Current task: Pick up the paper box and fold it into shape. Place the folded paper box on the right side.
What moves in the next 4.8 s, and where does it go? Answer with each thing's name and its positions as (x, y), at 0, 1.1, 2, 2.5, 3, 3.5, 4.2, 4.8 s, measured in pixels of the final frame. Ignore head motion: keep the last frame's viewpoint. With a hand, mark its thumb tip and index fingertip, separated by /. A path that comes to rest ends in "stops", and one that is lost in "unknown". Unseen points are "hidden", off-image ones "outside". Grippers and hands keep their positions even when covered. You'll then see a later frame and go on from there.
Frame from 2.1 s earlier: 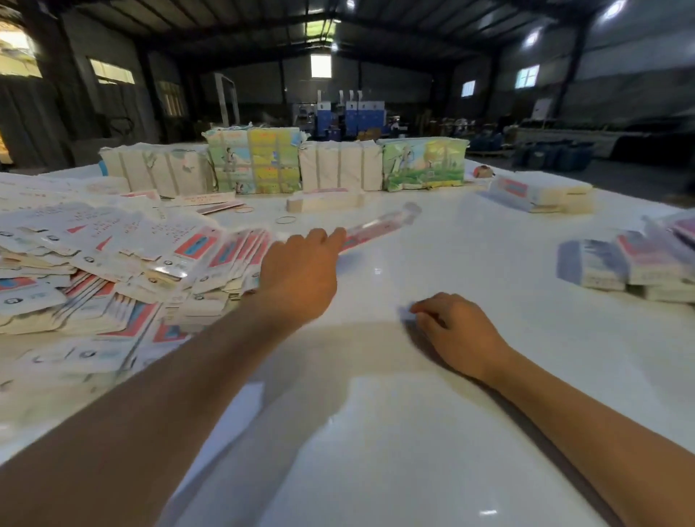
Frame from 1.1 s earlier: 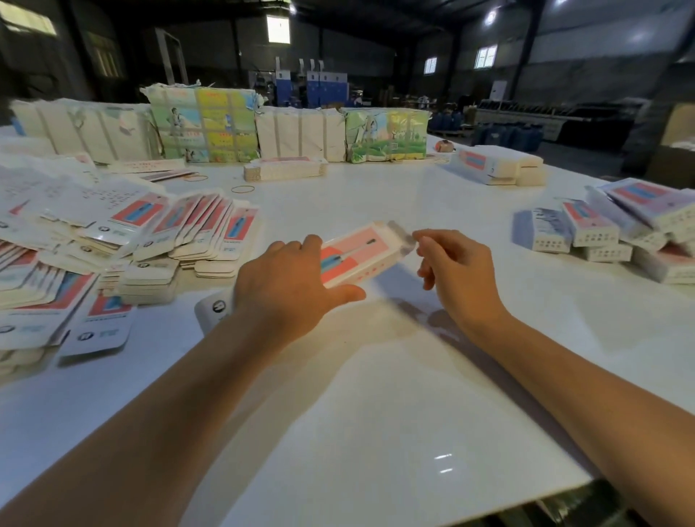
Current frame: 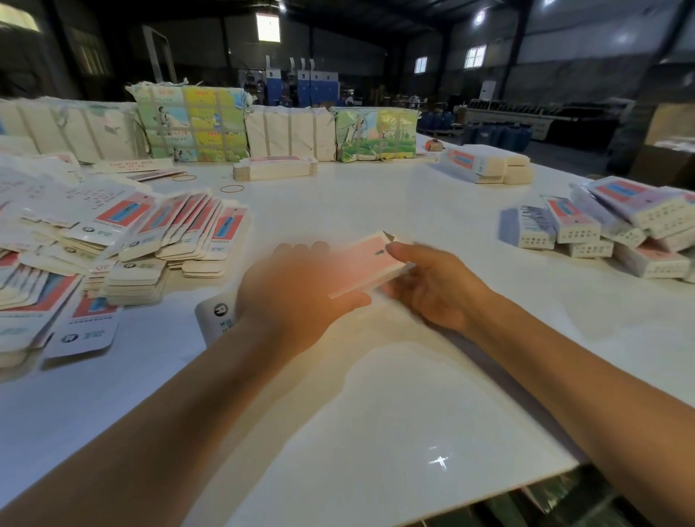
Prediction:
pink and white paper box: (320, 280) (327, 281) hidden hidden outside hidden hidden hidden
pink and white paper box: hidden hidden hidden hidden hidden hidden (174, 212) (308, 208)
right hand: (384, 247)/(385, 243) (403, 240)/(386, 253) unknown

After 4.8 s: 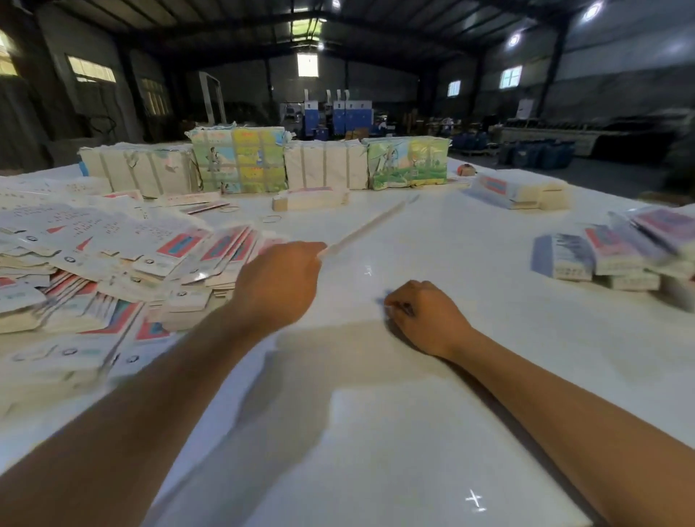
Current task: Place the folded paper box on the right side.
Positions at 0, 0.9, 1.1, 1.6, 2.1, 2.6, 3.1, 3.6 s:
pink and white paper box: (337, 244) (337, 304) (328, 295) (326, 304) (329, 309) (335, 306) stops
left hand: (312, 249)/(329, 251) (360, 325)/(339, 266) (358, 310)/(325, 268) (364, 312)/(328, 279) (372, 323)/(341, 271) (381, 320)/(345, 270) (377, 327)/(346, 258) (378, 312)/(331, 284)
right hand: (392, 306)/(388, 311) (406, 290)/(390, 293) (410, 263)/(396, 291) (396, 281)/(380, 286) (398, 286)/(383, 294) (395, 279)/(387, 283) (411, 275)/(382, 276) (370, 296)/(378, 258)

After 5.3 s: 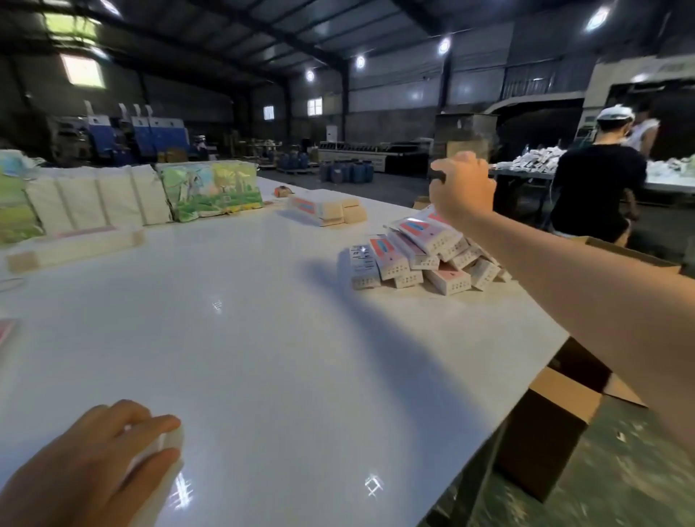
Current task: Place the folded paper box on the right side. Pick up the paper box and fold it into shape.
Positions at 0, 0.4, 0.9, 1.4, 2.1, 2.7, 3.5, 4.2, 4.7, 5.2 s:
pink and white paper box: hidden hidden outside outside (78, 354) (102, 404) (42, 440) (51, 439) (44, 458) (53, 450)
left hand: (169, 452)/(171, 425) (152, 453)/(169, 435) (7, 340)/(31, 350) outside (35, 374)/(78, 331) (103, 421)/(95, 369) (138, 418)/(75, 387) (145, 416)/(84, 387) (150, 436)/(98, 376) (146, 431)/(92, 384)
right hand: (442, 180)/(433, 162) (220, 353)/(215, 360) (207, 370)/(224, 390) (225, 370)/(218, 383) (222, 364)/(215, 373) (224, 346)/(207, 348) (187, 345)/(167, 343) (181, 349)/(226, 287) (174, 349)/(171, 375) (205, 353)/(152, 351)

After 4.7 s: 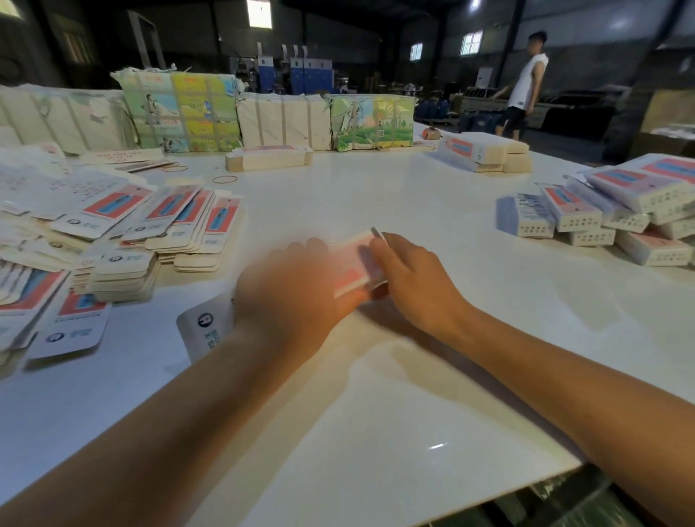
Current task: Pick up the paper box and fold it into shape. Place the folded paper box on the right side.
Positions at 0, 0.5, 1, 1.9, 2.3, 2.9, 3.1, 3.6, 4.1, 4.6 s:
pink and white paper box: (309, 278) (316, 274) (317, 275) (297, 287) (473, 96) hidden hidden hidden hidden hidden
pink and white paper box: hidden hidden hidden hidden hidden hidden hidden (149, 204) (170, 207) (217, 163)
left hand: (370, 291)/(319, 243) (367, 286)/(313, 248) (363, 282)/(304, 262) (337, 303)/(306, 249) (358, 314)/(354, 298) (374, 307)/(362, 300) (372, 314)/(367, 318) (359, 299)/(358, 297) (193, 211)/(153, 222) (236, 173)/(209, 164)
right hand: (374, 237)/(364, 260) (392, 250)/(364, 231) (356, 262)/(377, 199) (345, 305)/(336, 250) (487, 139)/(484, 124) outside (572, 113)/(558, 95) (365, 273)/(358, 279) (361, 279)/(363, 288) (364, 276)/(360, 282)

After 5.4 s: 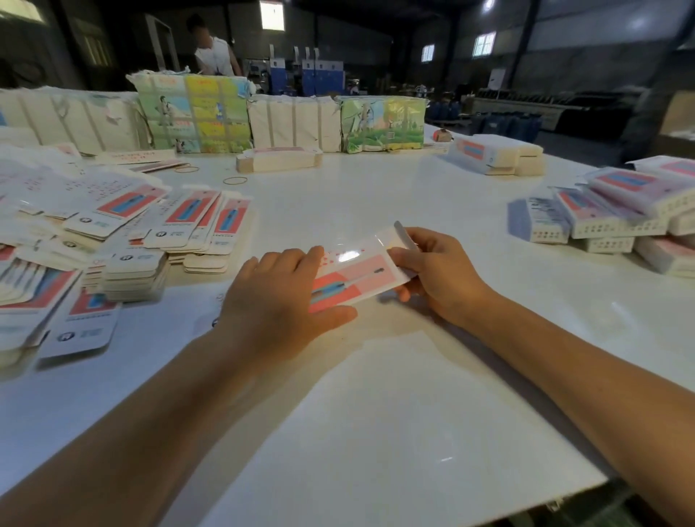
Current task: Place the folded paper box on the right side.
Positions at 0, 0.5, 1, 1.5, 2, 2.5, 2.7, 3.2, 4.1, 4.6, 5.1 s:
pink and white paper box: (320, 287) (300, 259) (309, 270) (312, 284) (313, 276) (316, 281) (321, 277) (318, 277) (303, 279) (661, 73) (608, 186)
left hand: (348, 309)/(326, 241) (334, 265)/(308, 247) (345, 278)/(314, 249) (359, 296)/(327, 243) (356, 280)/(324, 254) (365, 295)/(332, 234) (361, 297)/(324, 251) (364, 291)/(319, 260) (346, 303)/(326, 252) unknown
right hand: (391, 253)/(381, 250) (399, 234)/(389, 244) (388, 249)/(376, 221) (387, 264)/(369, 254) (373, 249)/(382, 232) (387, 238)/(364, 255) (402, 238)/(373, 235) (367, 258)/(366, 233) (360, 293)/(350, 242) outside (683, 105)/(688, 80)

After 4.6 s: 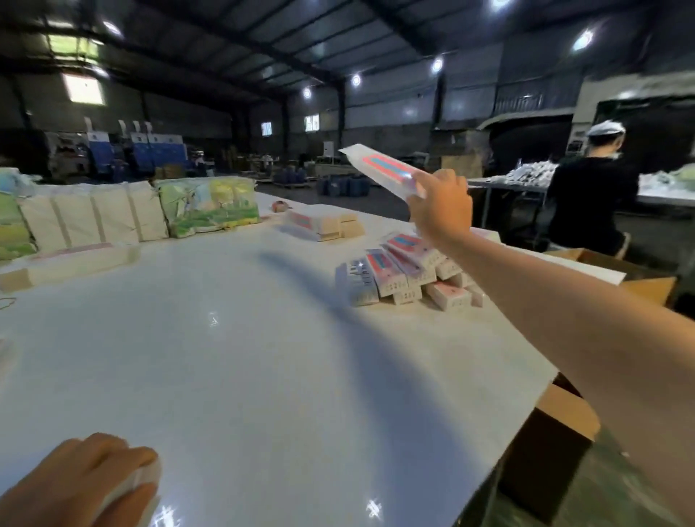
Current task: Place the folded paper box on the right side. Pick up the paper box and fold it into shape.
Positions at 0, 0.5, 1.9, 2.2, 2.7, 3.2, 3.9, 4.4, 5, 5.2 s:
pink and white paper box: (389, 174) (387, 255) stops
pink and white paper box: hidden hidden outside outside (83, 470) (48, 440) (36, 464) (64, 461) (70, 448) (78, 452)
right hand: (416, 193)/(414, 177) (407, 196)/(406, 178) (182, 409)/(182, 417) (177, 403)/(183, 414) (203, 365)/(188, 381) (194, 377)/(178, 359) (173, 377)/(153, 360) (181, 395)/(162, 402) (159, 387)/(191, 347) (160, 391)/(156, 380)

